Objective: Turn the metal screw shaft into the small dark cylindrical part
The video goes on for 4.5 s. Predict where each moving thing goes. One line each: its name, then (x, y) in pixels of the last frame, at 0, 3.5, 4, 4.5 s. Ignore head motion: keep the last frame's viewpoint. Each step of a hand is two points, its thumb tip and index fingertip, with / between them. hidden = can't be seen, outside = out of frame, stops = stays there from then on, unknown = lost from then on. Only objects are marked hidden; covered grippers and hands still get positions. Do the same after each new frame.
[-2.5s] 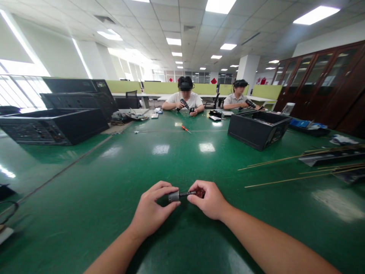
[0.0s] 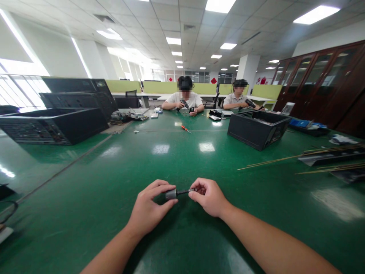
small dark grey cylindrical part: (171, 194) hidden hidden (127, 218)
metal screw shaft: (187, 191) hidden hidden (133, 211)
right hand: (189, 194)/(190, 193) (182, 225)/(173, 223) (182, 226)/(172, 223) (185, 209)/(183, 198)

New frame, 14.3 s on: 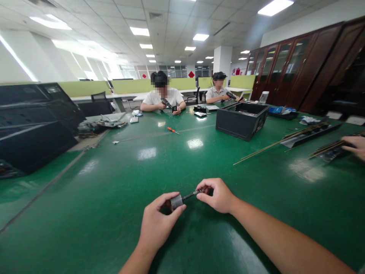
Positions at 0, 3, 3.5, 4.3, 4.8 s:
small dark grey cylindrical part: (176, 202) hidden hidden (182, 213) (182, 211)
metal screw shaft: (192, 194) hidden hidden (195, 203) (196, 206)
right hand: (198, 196)/(196, 194) (197, 207)/(186, 214) (196, 207)/(186, 213) (196, 214)/(188, 200) (194, 217)/(190, 206)

